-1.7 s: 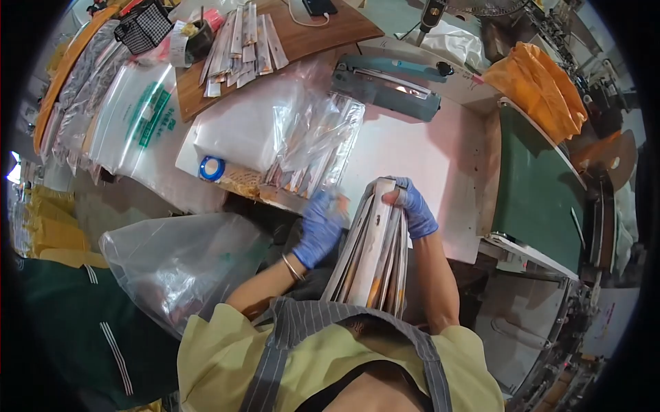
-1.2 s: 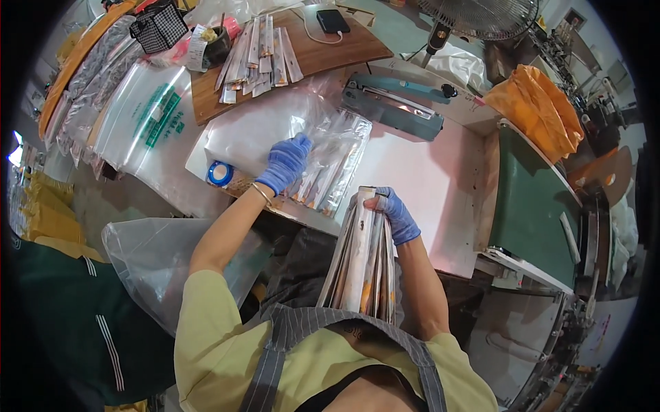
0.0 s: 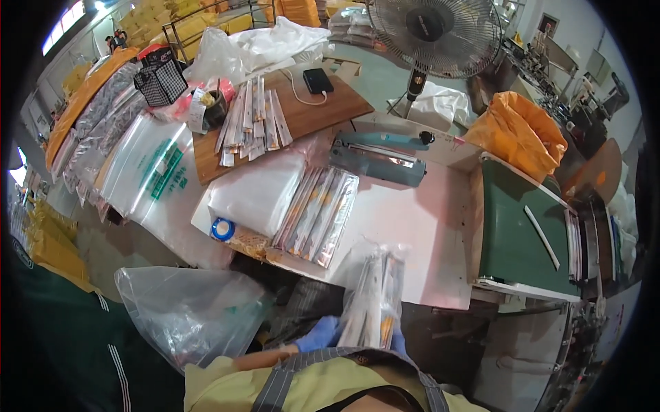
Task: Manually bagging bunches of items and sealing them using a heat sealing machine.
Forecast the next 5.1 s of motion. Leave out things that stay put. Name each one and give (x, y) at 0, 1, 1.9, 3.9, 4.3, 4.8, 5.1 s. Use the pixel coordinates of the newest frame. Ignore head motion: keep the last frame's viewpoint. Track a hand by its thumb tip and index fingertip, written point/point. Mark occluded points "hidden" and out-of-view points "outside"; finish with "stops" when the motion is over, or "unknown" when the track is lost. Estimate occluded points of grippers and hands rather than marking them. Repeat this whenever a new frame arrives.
bunch of long wrapped packets: (371, 304) (406, 259) (417, 245) (324, 212) (321, 220) (339, 279) (338, 191)
small clear plastic bag: (371, 288) (413, 251) (425, 240) (328, 207) (323, 215) (342, 275) (343, 187)
stack of bagged packets: (317, 214) (317, 214) (317, 214) (317, 214) (323, 225) (343, 289) (346, 205)
left hand: (348, 315)/(349, 313) (393, 216)/(392, 211) (414, 236)/(397, 225) (327, 194)/(307, 169) (312, 202)/(298, 197) (316, 292)/(315, 276) (319, 261)/(330, 218)
right hand: (401, 302)/(387, 298) (446, 227)/(448, 223) (433, 250)/(457, 224) (440, 163)/(446, 154) (330, 233)/(345, 230) (348, 306)/(354, 282) (360, 268)/(383, 216)

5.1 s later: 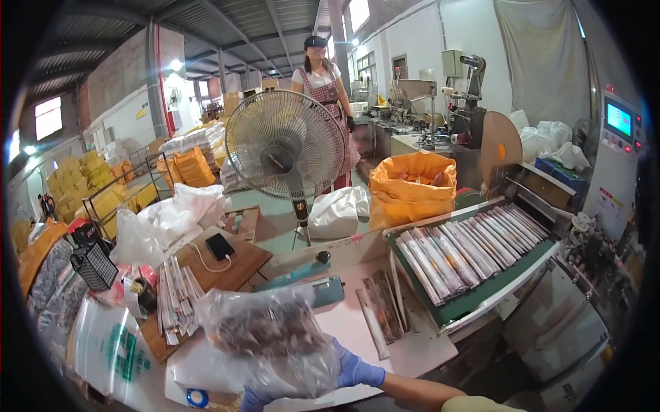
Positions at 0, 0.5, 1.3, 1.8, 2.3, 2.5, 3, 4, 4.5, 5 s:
bunch of long wrapped packets: (270, 338) (297, 362) (316, 407) (331, 388) (323, 398) (216, 387) outside outside outside hidden
small clear plastic bag: (270, 334) (297, 357) (313, 402) (329, 384) (319, 395) (211, 382) outside outside outside hidden
stack of bagged packets: (272, 348) (296, 365) (319, 408) (351, 382) outside outside hidden outside outside hidden
left hand: (289, 397)/(278, 360) (303, 400)/(288, 371) outside/(328, 408) (384, 354)/(391, 353) (304, 411)/(305, 404) outside unknown
right hand: (322, 388)/(317, 340) (331, 396)/(319, 361) (385, 331)/(387, 300) (461, 207)/(463, 212) (342, 400)/(336, 390) (266, 402)/(255, 380) (155, 404)/(149, 404) outside outside (451, 199)/(454, 185)

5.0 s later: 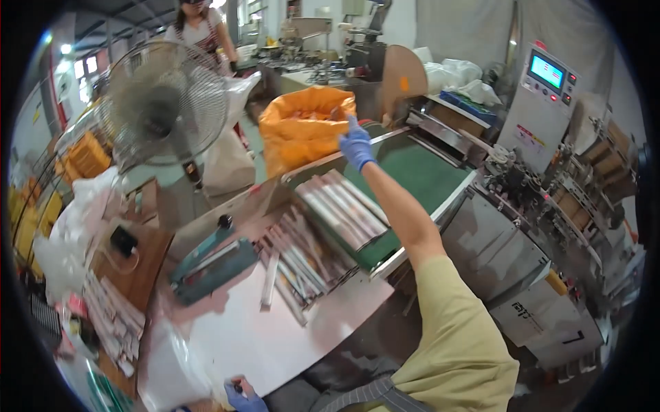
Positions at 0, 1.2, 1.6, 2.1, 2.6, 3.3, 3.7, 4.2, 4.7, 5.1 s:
bunch of long wrapped packets: (304, 257) (287, 265) (285, 269) (280, 282) (268, 295) (253, 329) (308, 378) (302, 372) (290, 386) (283, 389)
small clear plastic bag: hidden hidden hidden hidden hidden hidden (169, 375) (195, 341) (188, 358) (183, 362)
left hand: (251, 381)/(237, 371) (268, 274)/(251, 271) (266, 257)/(253, 258) (282, 264)/(255, 266) (272, 303)/(256, 281) (269, 343)/(238, 307) (239, 372)/(243, 367) (225, 355)/(222, 357) (228, 369)/(210, 364) (224, 376)/(214, 364)
right hand: (348, 135)/(350, 119) (294, 228)/(300, 213) (284, 237)/(307, 226) (295, 247)/(306, 245) (273, 295)/(263, 273) (254, 342)/(230, 305) (263, 348)/(260, 353) (243, 356)/(244, 360) (236, 363)/(239, 368) (235, 366)/(236, 372)

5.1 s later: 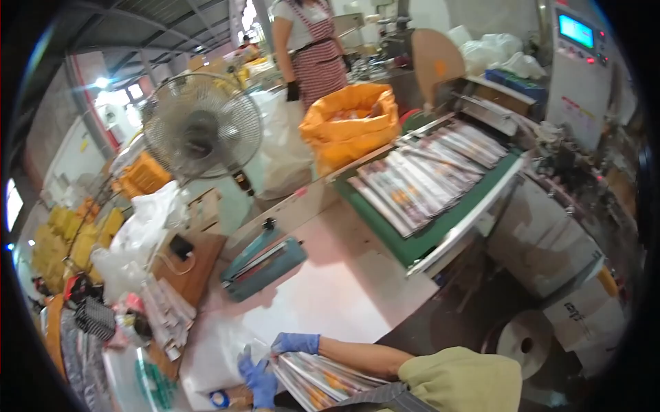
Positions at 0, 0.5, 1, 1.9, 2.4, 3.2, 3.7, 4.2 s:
bunch of long wrapped packets: (320, 381) (335, 376) (315, 395) (341, 365) (263, 322) (321, 294) (287, 317) (278, 332)
small clear plastic bag: (229, 350) (239, 347) (225, 352) (328, 351) (255, 319) (315, 288) (285, 312) (276, 328)
bunch of long wrapped packets: (425, 177) (425, 177) (425, 177) (425, 177) (425, 177) (425, 177) (425, 177) (370, 225)
left hand: (267, 365)/(258, 354) (268, 370)/(255, 346) (275, 399)/(259, 379) (329, 376)/(337, 367) (211, 316)/(212, 306) (308, 274)/(299, 267) (254, 310)/(258, 305) (260, 333)/(241, 323)
right hand: (276, 356)/(276, 361) (293, 341)/(290, 344) (263, 379)/(255, 378) (358, 354)/(351, 356) (288, 292)/(285, 291) (273, 211)/(278, 209) (284, 231)/(282, 230) (388, 165)/(396, 159)

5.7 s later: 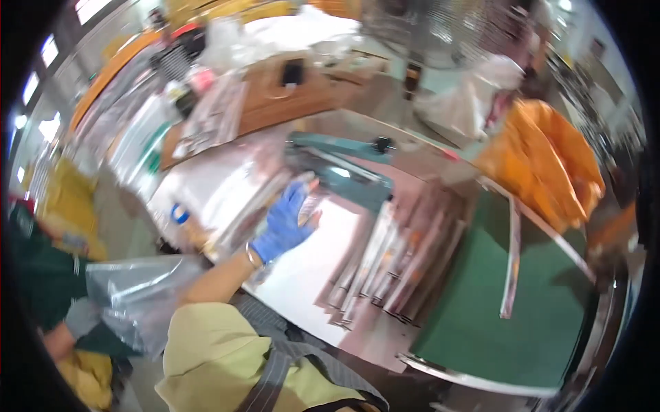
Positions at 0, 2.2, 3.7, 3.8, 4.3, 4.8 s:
bunch of long wrapped packets: (402, 252) (395, 247) (307, 249) (301, 265) (277, 319) (261, 300)
small clear plastic bag: hidden hidden hidden hidden (207, 183) (222, 179)
left hand: (319, 212)/(315, 182) (333, 262)/(328, 234) (287, 278)/(324, 213) (286, 270)/(323, 232) (229, 215)/(230, 209) (232, 206)/(232, 204)
right hand: (521, 411)/outside (440, 237)/(459, 247) (282, 257)/(311, 218) (281, 253)/(313, 212) (285, 262)/(282, 261) (252, 238)/(251, 241)

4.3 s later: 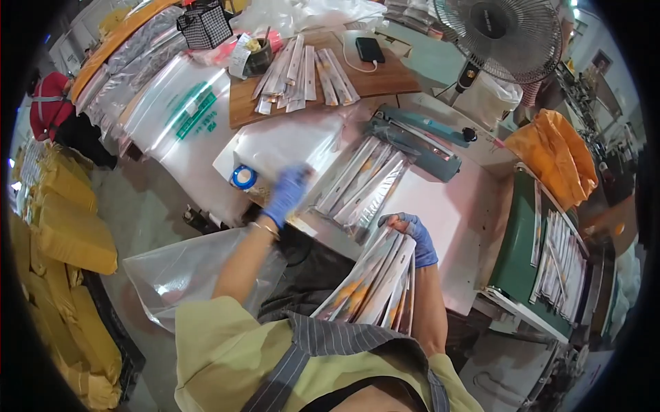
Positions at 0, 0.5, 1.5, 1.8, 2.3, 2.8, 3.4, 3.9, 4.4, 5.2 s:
bunch of long wrapped packets: (376, 283) (360, 266) (346, 276) (341, 266) (352, 266) (346, 264) (374, 287) (387, 261) (457, 184) (457, 210)
small clear plastic bag: (294, 149) (312, 146) (329, 163) (311, 163) (321, 170) (331, 165) (400, 211) (397, 252) (468, 170) (472, 204)
left hand: (321, 184)/(320, 177) (319, 175)/(317, 172) (333, 208)/(332, 192) (296, 155)/(294, 143) (288, 203)/(289, 195) (311, 227)/(324, 194) (370, 256)/(394, 247) (368, 242)/(379, 233) (434, 119)/(445, 117) (459, 197)/(449, 186)
right hand: (402, 225)/(392, 225) (354, 206)/(347, 209) (357, 209)/(348, 211) (355, 208)/(347, 208) (361, 208)/(353, 208) (349, 212)/(338, 209) (418, 251)/(400, 242) (418, 259)/(416, 251) (498, 175)/(499, 173) (488, 200)/(494, 192)

